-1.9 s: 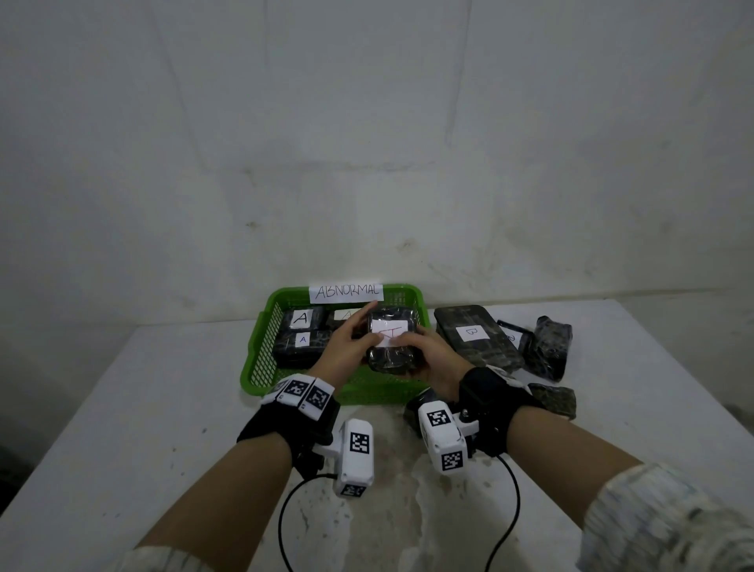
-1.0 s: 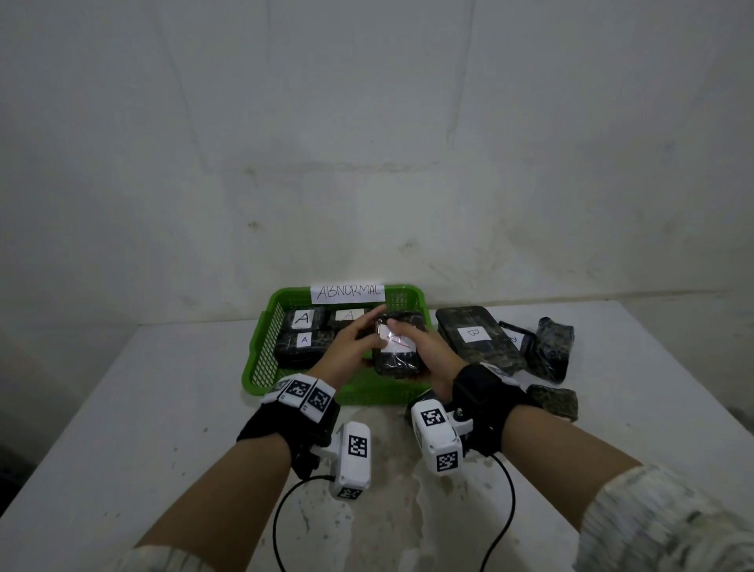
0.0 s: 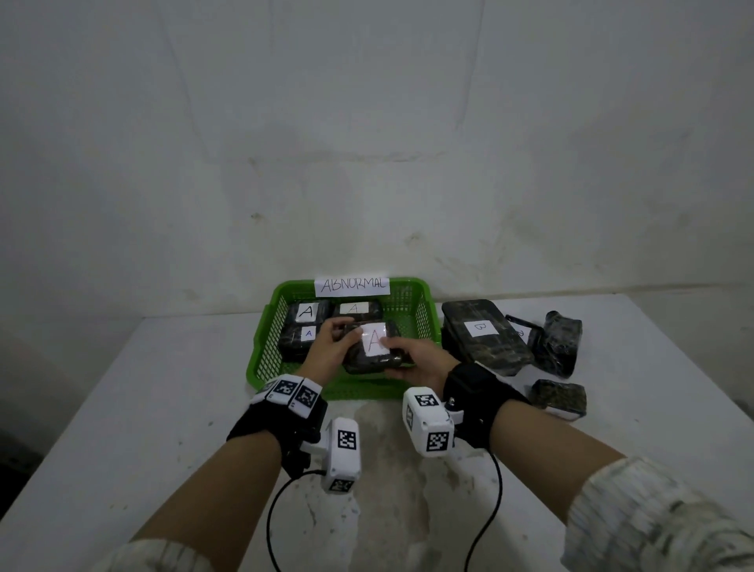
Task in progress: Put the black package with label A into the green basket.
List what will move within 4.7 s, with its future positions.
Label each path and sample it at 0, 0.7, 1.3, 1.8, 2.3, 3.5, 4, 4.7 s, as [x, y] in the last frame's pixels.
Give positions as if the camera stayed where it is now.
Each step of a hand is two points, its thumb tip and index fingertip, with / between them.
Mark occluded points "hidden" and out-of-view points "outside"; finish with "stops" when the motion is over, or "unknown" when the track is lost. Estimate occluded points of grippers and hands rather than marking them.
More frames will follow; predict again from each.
black package with red A label: [372, 347] [394, 322] [399, 312] stops
long black package with A label: hidden hidden hidden hidden hidden hidden [461, 399] [401, 353]
left hand: [360, 331]/[353, 321] [345, 369]/[336, 377] [344, 371]/[334, 389] [344, 369]/[336, 391] [341, 374]/[333, 387] [425, 388]/[418, 370] [448, 370]/[443, 356] [387, 345]/[381, 335]
right hand: [380, 345]/[381, 346] [394, 324]/[396, 335] [415, 308]/[401, 321] unknown

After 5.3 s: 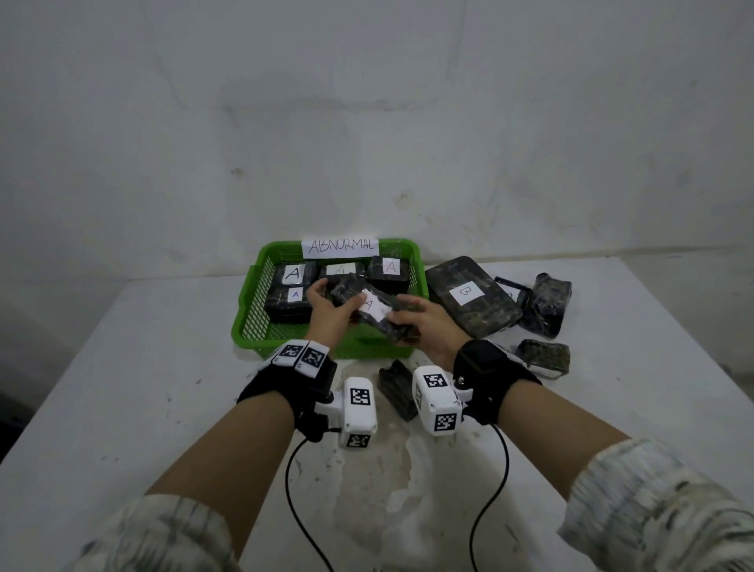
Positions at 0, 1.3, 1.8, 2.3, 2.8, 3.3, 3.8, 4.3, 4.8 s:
long black package with A label: [372, 307] [379, 322] [373, 335] [361, 332] [373, 327] [376, 312] [379, 303] [371, 304] [369, 324]
left hand: [364, 296]/[330, 280] [370, 305]/[367, 289] [370, 309]/[362, 301] [345, 292]/[359, 302] [366, 293]/[369, 292] [368, 307]/[362, 288] [371, 316]/[365, 294] [367, 305]/[354, 285] [376, 307]/[375, 294]
right hand: [385, 318]/[388, 300] [375, 315]/[376, 309] [378, 306]/[378, 309] [381, 314]/[385, 307] [376, 293]/[371, 296] [380, 302]/[375, 299] [377, 312]/[384, 292] [364, 341]/[379, 284] [377, 287]/[375, 281]

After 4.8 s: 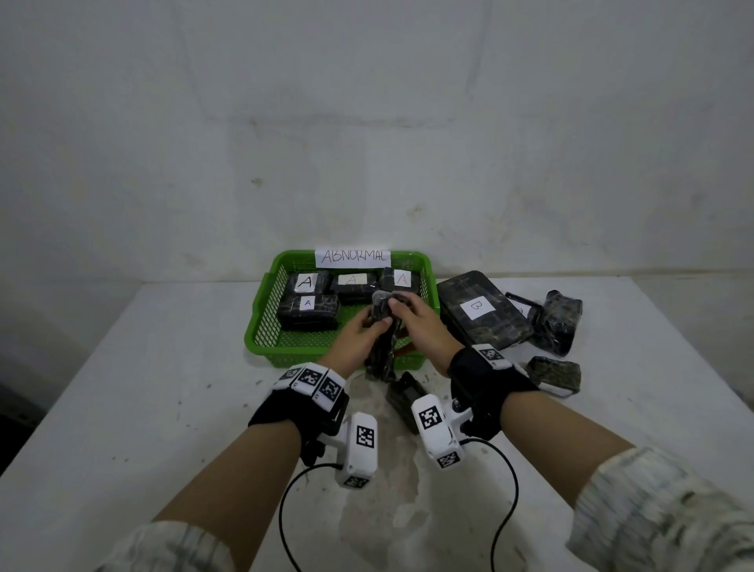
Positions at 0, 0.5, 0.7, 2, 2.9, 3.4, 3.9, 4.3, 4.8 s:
long black package with A label: [382, 334] [383, 318] [390, 320] [390, 320] [396, 337] [395, 328] [387, 314] [379, 314] [361, 312]
left hand: [390, 318]/[388, 304] [389, 307]/[376, 296] [396, 317]/[383, 295] [380, 327]/[378, 305] [387, 311]/[383, 293] [390, 307]/[377, 287] [380, 323]/[368, 294] [356, 295]/[345, 292] [336, 305]/[324, 302]
right hand: [391, 298]/[388, 291] [389, 303]/[385, 293] [397, 307]/[385, 307] [398, 303]/[379, 309] [393, 294]/[389, 294] [393, 311]/[387, 315] [385, 324]/[382, 301] [406, 318]/[391, 313] [386, 313]/[387, 312]

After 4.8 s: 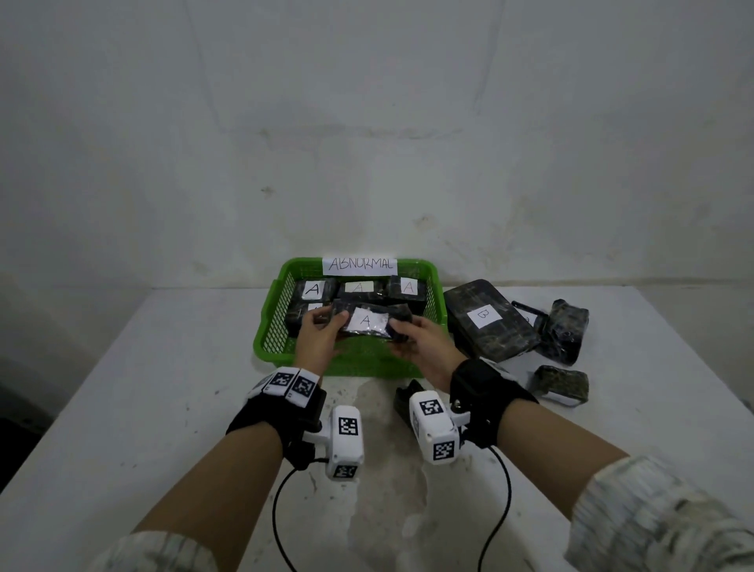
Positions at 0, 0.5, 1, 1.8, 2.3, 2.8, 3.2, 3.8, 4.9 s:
small mottled dark package with A label: [560, 386] [560, 386] [560, 386] [560, 386] [560, 386] [560, 369] [560, 355] [471, 301] [387, 312]
large flat dark package with B label: [489, 318] [489, 318] [489, 318] [489, 318] [489, 318] [489, 318] [489, 318] [497, 296] [515, 350]
left hand: [344, 313]/[332, 311] [292, 322]/[274, 318] [266, 330]/[262, 326] [285, 334]/[258, 312] [402, 353]/[387, 331] [427, 371]/[417, 343] [425, 362]/[415, 341] [421, 316]/[423, 313] [378, 310]/[368, 290]
right hand: [394, 322]/[394, 321] [392, 319]/[389, 322] [394, 310]/[400, 311] [386, 299]/[392, 305] [451, 319]/[462, 308] [530, 383]/[544, 362] [543, 349]/[565, 354] [466, 301]/[480, 277] [383, 314]/[380, 298]

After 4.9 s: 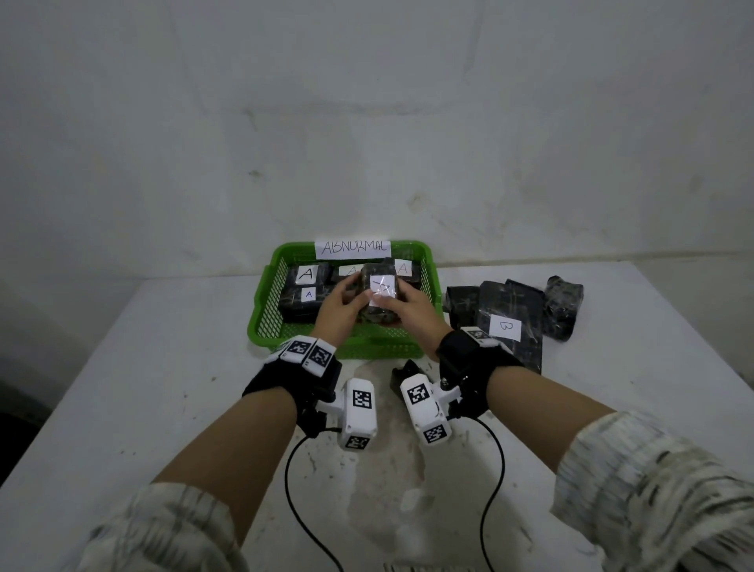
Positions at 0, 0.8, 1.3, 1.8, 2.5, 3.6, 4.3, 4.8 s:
small mottled dark package with A label: [379, 292] [365, 302] [372, 299] stops
left hand: [370, 291]/[360, 272] [350, 283]/[354, 284] [366, 290]/[364, 283] [366, 296]/[358, 283] [364, 286]/[356, 284] [363, 289]/[354, 281] [361, 305]/[352, 284] [364, 281]/[363, 280]
right hand: [376, 295]/[372, 279] [376, 284]/[372, 280] [377, 285]/[365, 284] [372, 306]/[363, 293] [373, 295]/[385, 274] [371, 299]/[390, 272] [377, 287]/[382, 279] [381, 279]/[380, 278]

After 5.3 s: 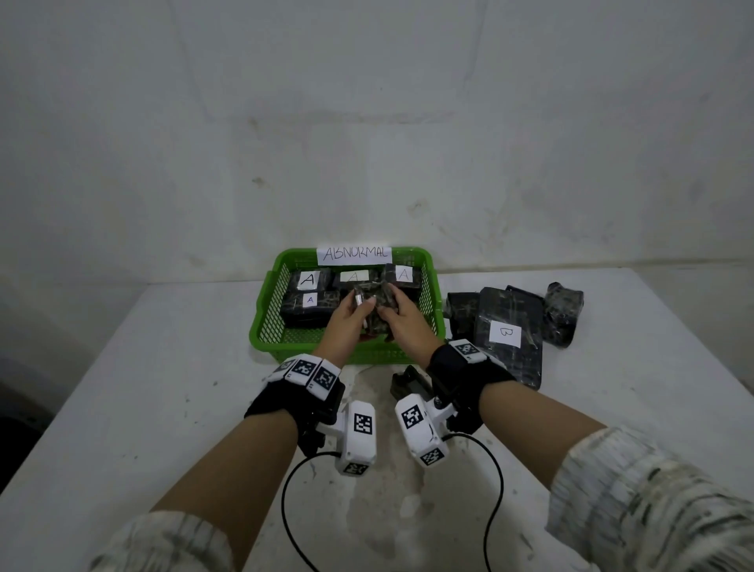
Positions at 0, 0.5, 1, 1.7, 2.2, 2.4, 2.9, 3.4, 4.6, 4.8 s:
small mottled dark package with A label: [375, 309] [361, 315] [366, 319] [371, 316] [369, 314] [376, 313] [367, 309] [373, 315] [367, 325] [358, 327]
left hand: [373, 299]/[376, 291] [343, 289]/[365, 300] [345, 296]/[371, 311] [367, 301]/[370, 303] [367, 303]/[365, 299] [369, 302]/[365, 283] [357, 302]/[357, 300] [365, 309]/[363, 305] [368, 328]/[353, 297] [350, 303]/[347, 308]
right hand: [377, 304]/[384, 283] [359, 302]/[366, 285] [350, 325]/[358, 295] [374, 303]/[363, 300] [367, 312]/[365, 297] [382, 283]/[374, 299] [367, 310]/[377, 276] [375, 307]/[377, 300] [384, 298]/[365, 324] [361, 310]/[353, 320]

